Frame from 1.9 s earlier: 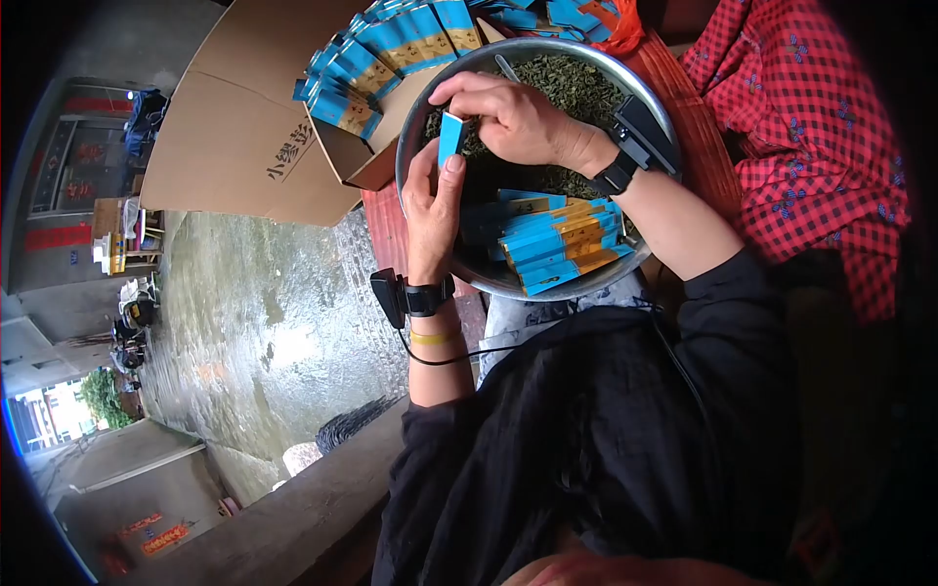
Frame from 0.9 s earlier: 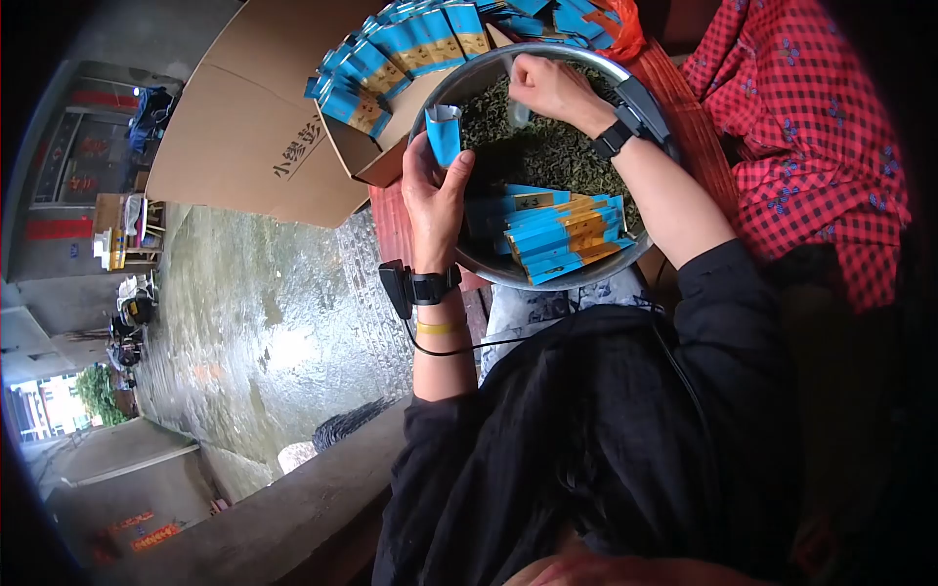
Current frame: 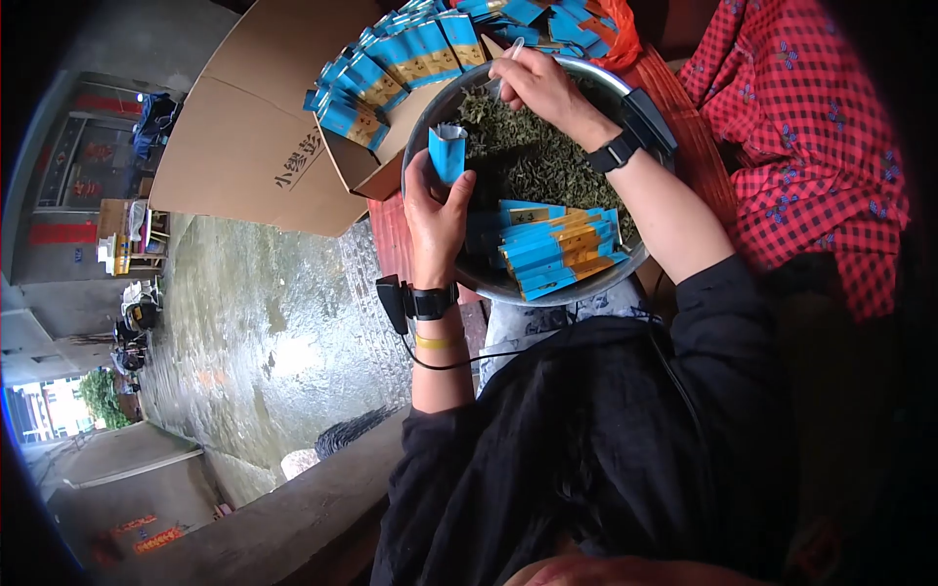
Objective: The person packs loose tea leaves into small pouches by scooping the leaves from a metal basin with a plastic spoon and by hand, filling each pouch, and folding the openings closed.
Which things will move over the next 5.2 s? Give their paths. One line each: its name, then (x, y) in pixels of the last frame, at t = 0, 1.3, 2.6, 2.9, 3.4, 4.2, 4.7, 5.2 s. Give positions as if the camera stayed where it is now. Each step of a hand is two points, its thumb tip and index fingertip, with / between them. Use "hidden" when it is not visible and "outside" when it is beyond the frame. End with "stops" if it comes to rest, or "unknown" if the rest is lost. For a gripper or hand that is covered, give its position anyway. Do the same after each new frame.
blue and gold tea pouch: (447, 161) (445, 162) (445, 164) (448, 162) (445, 166) (446, 167) (426, 167) (450, 185)
clear plastic spoon: (503, 76) (501, 86) (461, 112) (454, 122) (478, 97) (454, 121) (480, 103) (513, 92)
left hand: (471, 172)/(436, 150) (468, 170)/(437, 153) (472, 171)/(436, 155) (472, 173)/(438, 156) (470, 172)/(438, 154) (473, 171)/(442, 152) (452, 169)/(428, 153) (476, 180)/(471, 171)
right hand: (493, 64)/(492, 79) (490, 70)/(494, 88) (474, 89)/(477, 88) (459, 109)/(464, 100) (485, 72)/(488, 70) (465, 104)/(466, 94) (486, 81)/(489, 76) (467, 157)/(456, 147)

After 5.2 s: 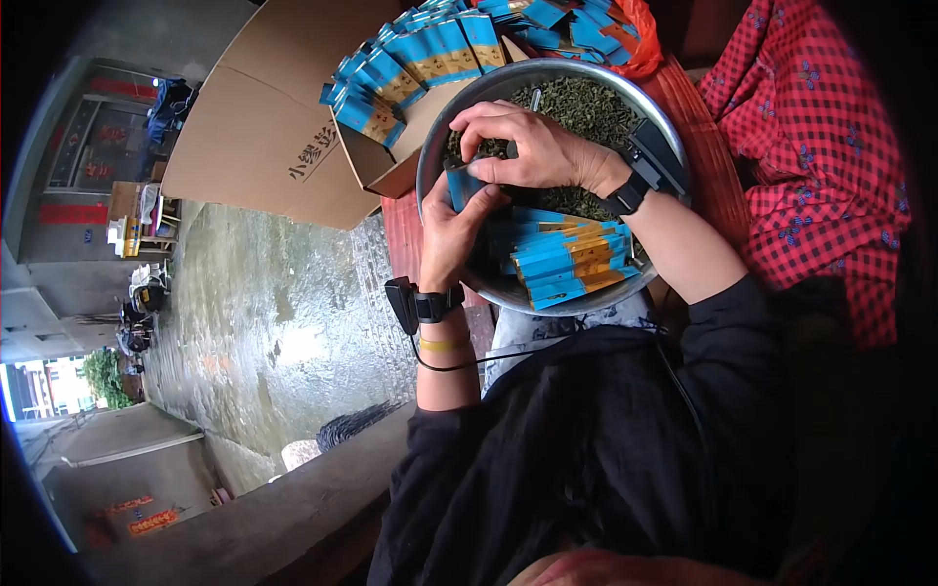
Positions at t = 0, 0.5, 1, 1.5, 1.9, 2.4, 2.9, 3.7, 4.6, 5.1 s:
blue and gold tea pouch: (466, 190) (477, 164) (486, 172) (474, 168) (472, 184) (479, 181) (376, 88) (403, 67) (403, 67) (409, 73)
left hand: (493, 186)/(488, 177) (479, 173)/(497, 179) (475, 173)/(500, 184) (469, 171)/(480, 160) (462, 176)/(465, 166) (455, 165)/(472, 183) (364, 92)/(370, 98) (418, 77)/(402, 69) (412, 49)/(415, 48) (397, 63)/(378, 62)
right hand: (485, 163)/(474, 153) (485, 157)/(488, 131) (490, 173)/(489, 151) (484, 155)/(480, 138) (478, 172)/(485, 157) (475, 149)/(487, 138) (481, 113)/(475, 112) (482, 133)/(475, 127) (484, 146)/(477, 138) (482, 143)/(476, 140)

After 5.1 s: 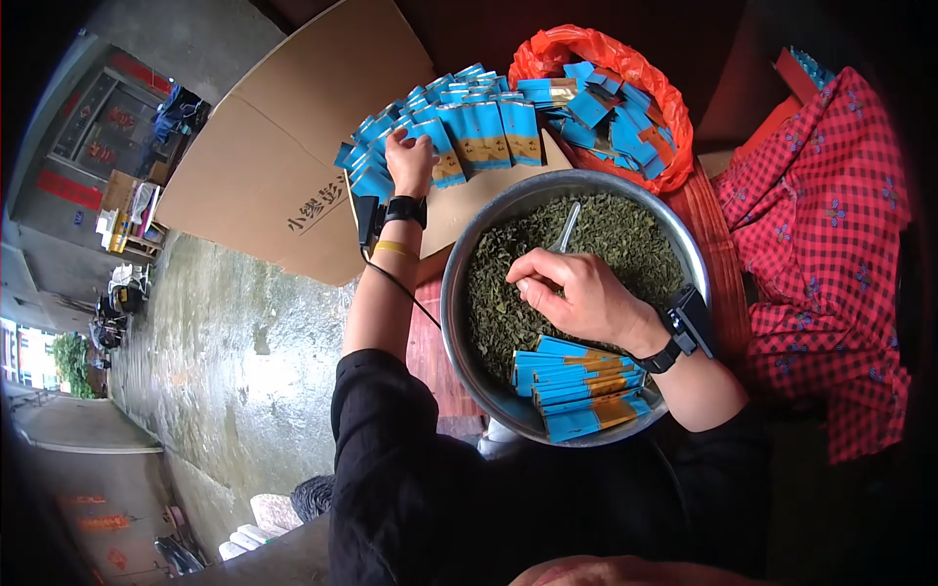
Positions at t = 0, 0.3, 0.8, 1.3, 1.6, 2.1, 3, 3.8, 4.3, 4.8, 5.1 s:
clear plastic spoon: (566, 233) (566, 233) (566, 233) (566, 233) (566, 233) (566, 233) (560, 258) (566, 255) (552, 251) (547, 250) (536, 256)
blue and gold tea pouch: hidden hidden (523, 333) (499, 304) (500, 305) (507, 307) (493, 301) (499, 297) (495, 292) stops
left hand: (426, 136)/(405, 130) (431, 168)/(430, 159) (524, 312)/(521, 288) (529, 326)/(538, 315) (521, 315)/(525, 318) (478, 310)/(518, 311) (515, 314)/(490, 282) (522, 316)/(481, 270) stops
right hand: (526, 284)/(520, 277) (535, 310)/(539, 306) (546, 341)/(540, 333) (519, 275)/(520, 270) (530, 282)/(507, 264) (529, 305)/(505, 276) (567, 227)/(564, 212) (574, 233)/(571, 229) (559, 246)/(560, 238) (542, 235)/(544, 228) (543, 221)/(548, 229)

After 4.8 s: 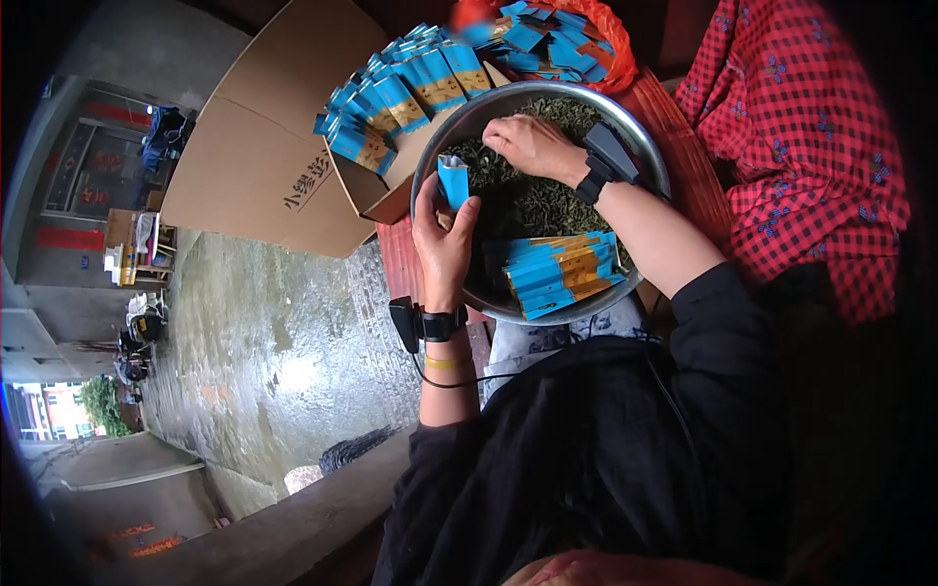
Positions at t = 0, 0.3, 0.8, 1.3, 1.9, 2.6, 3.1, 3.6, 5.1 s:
clear plastic spoon: (497, 151) (491, 161) (471, 147) (458, 156) (495, 158) (451, 161) (495, 167) (472, 128) (447, 159)
right hand: (488, 139)/(492, 136) (490, 129)/(499, 138) (481, 112)/(484, 123) (465, 154)/(475, 144) (491, 131)/(499, 141) (461, 153)/(462, 145) (487, 146)/(500, 147) (497, 93)/(493, 106) (457, 168)/(462, 161)

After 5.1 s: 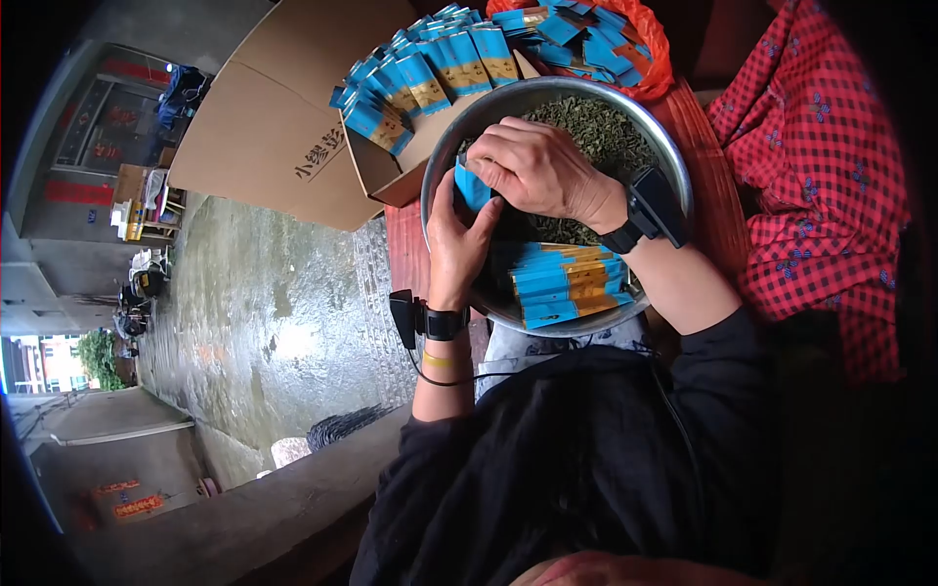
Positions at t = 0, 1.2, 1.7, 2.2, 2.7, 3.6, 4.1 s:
clear plastic spoon: (466, 154) (564, 133) stops
blue and gold tea pouch: (472, 188) (481, 211) (480, 189) (493, 193) (471, 188) (471, 199) (383, 106)
left hand: (498, 202)/(460, 169) (494, 211)/(503, 201) (496, 202)/(502, 199) (476, 189)/(505, 208) (465, 197)/(478, 191) (455, 196)/(463, 198) (367, 109)/(372, 112)
right hand: (476, 164)/(482, 157) (481, 187)/(482, 173) (491, 180)/(484, 156) (501, 212)/(505, 193) (480, 183)/(484, 161) (480, 186)/(489, 174) (500, 123)/(490, 120)

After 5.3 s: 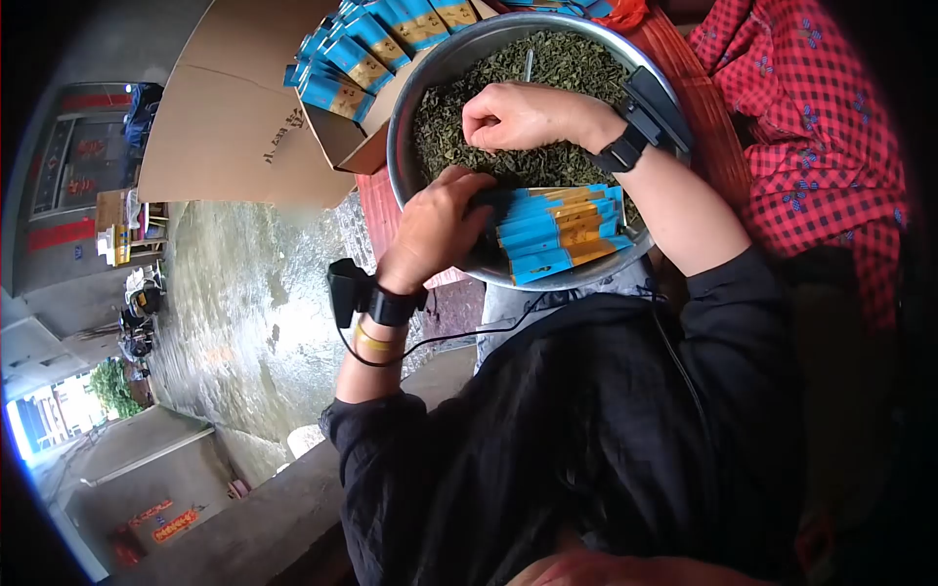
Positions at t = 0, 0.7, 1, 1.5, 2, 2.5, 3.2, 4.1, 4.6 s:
clear plastic spoon: (529, 67) (529, 67) (529, 67) (529, 67) (529, 67) (529, 67) (529, 67) (512, 110) (504, 77)
blue and gold tea pouch: (495, 198) (481, 132) (429, 109) (410, 129) (420, 144) (439, 138) (473, 148) (442, 145) (423, 141)
left hand: (488, 208)/(491, 192) (422, 118)/(409, 106) (463, 125)/(442, 99) (441, 116)/(405, 88) (460, 154)/(430, 116) (475, 150)/(424, 106) (499, 165)/(462, 126) (472, 148)/(439, 126) (455, 140)/(429, 123)
right hand: (474, 140)/(479, 140) (452, 110)/(460, 110) (427, 101)/(420, 93) (417, 95)/(394, 94) (421, 121)/(404, 118) (446, 108)/(415, 109) (477, 133)/(470, 126) (513, 82)/(514, 59) (495, 58)/(507, 57)

